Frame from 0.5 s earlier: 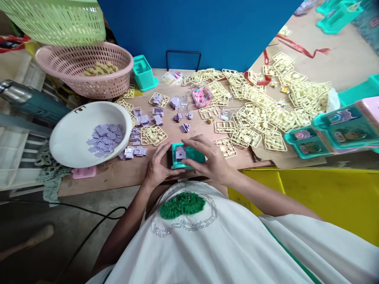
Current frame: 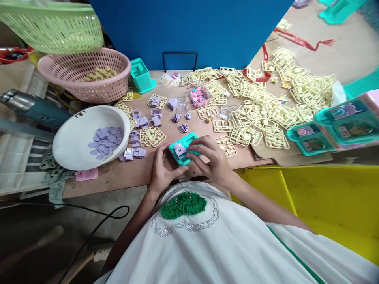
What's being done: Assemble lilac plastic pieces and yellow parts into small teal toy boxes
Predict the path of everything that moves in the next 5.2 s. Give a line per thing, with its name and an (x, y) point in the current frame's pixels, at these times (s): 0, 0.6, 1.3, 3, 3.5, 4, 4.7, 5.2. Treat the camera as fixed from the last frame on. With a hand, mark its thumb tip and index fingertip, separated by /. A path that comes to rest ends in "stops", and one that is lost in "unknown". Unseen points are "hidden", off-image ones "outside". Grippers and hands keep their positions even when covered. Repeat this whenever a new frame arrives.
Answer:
lilac plastic piece: (180, 150) (182, 150) (184, 139) (178, 139) (179, 139) (177, 139) (174, 146) (174, 147)
right hand: (187, 153)/(182, 149) (184, 157)/(178, 147) (186, 145)/(186, 134) (172, 150)/(179, 132) (176, 147)/(180, 132) (178, 144)/(176, 131) (175, 148)/(170, 145) (172, 147)/(171, 148)

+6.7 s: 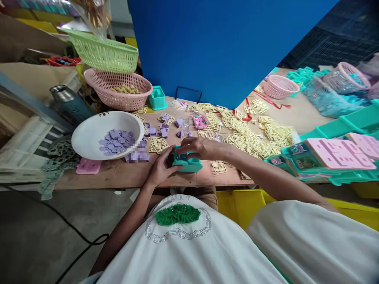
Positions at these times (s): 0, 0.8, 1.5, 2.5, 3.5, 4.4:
small teal toy box: (187, 160) (184, 165) (182, 162) (181, 162) (188, 161) (190, 168)
lilac plastic piece: (182, 155) (180, 158) (179, 152) (177, 154) (182, 157) (185, 173)
left hand: (182, 167)/(175, 145) (174, 170)/(175, 151) (188, 180)/(168, 149) (187, 178)/(169, 149) (187, 169)/(178, 148) (183, 174)/(178, 164)
right hand: (184, 157)/(177, 158) (179, 156)/(179, 162) (181, 154)/(175, 152) (184, 156)/(174, 148) (186, 161)/(179, 151) (186, 174)/(196, 152)

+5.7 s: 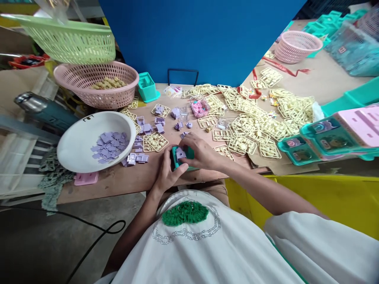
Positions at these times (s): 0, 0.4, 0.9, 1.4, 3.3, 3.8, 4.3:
lilac plastic piece: (181, 154) (181, 154) (180, 153) (195, 130) (179, 154) stops
right hand: (181, 158)/(180, 151) (181, 157)/(182, 150) (181, 157)/(183, 148) (192, 137)/(197, 132) (175, 158)/(173, 152) (179, 156)/(173, 152) (178, 153)/(177, 155)

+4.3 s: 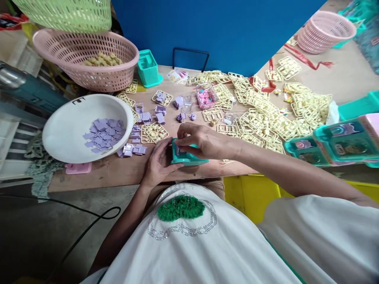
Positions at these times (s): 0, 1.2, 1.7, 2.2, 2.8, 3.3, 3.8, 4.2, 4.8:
small teal toy box: (188, 154) (188, 157) (187, 158) (186, 159) (187, 155) (188, 153) (187, 153) (186, 153) (192, 163)
lilac plastic piece: (182, 149) (180, 152) (178, 152) (178, 153) (179, 149) (181, 146) (181, 147) (181, 147) (185, 166)
left hand: (181, 164)/(171, 139) (176, 169)/(173, 140) (176, 168)/(173, 141) (176, 169)/(173, 140) (179, 168)/(175, 139) (179, 168)/(173, 139) (179, 165)/(172, 138) (180, 165)/(172, 138) (184, 169)/(175, 147)
right hand: (179, 148)/(177, 150) (181, 153)/(177, 158) (176, 153)/(176, 157) (183, 152)/(170, 155) (180, 153)/(174, 149) (183, 155)/(177, 138) (182, 150)/(176, 138) (181, 148)/(174, 143) (188, 175)/(193, 148)

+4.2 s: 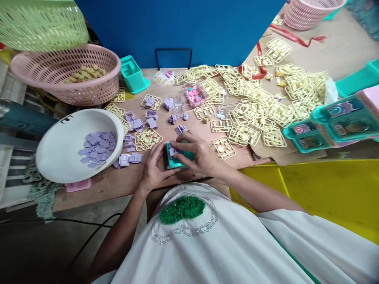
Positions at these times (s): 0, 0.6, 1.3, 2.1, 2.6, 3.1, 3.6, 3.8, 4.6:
small teal toy box: (181, 156) (187, 166) (186, 165) (185, 165) (184, 161) (181, 154) (179, 153) (179, 153) (183, 153)
lilac plastic piece: (174, 152) (179, 171) (182, 174) (179, 171) (177, 166) (173, 153) (173, 148) (173, 148) (174, 146)
left hand: (178, 169)/(166, 143) (180, 173)/(169, 152) (183, 178)/(172, 162) (178, 173)/(171, 158) (172, 164)/(170, 154) (180, 167)/(164, 142) (180, 158)/(169, 140) stops
right hand: (173, 154)/(166, 149) (184, 180)/(184, 153) (185, 178)/(193, 141) (183, 176)/(192, 140) (180, 166)/(188, 135) (178, 158)/(177, 135) (174, 152)/(173, 144) (173, 153)/(174, 145) (173, 151)/(176, 144)

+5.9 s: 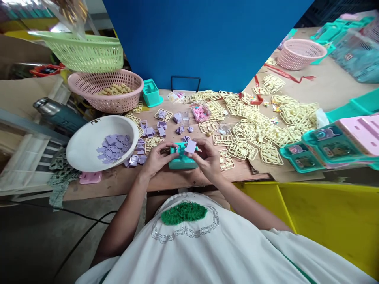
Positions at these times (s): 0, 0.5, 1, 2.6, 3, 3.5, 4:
lilac plastic piece: (191, 147) (190, 139) (198, 133) (177, 151) hidden hidden hidden
left hand: (180, 153)/(177, 147) (182, 152)/(178, 148) (176, 156)/(174, 143) (181, 164)/(172, 142) stops
right hand: (187, 152)/(191, 144) (186, 148)/(190, 137) (192, 141)/(196, 132) (174, 150)/(172, 151) (174, 149)/(171, 152) (177, 151)/(170, 151) (173, 144)/(172, 143)

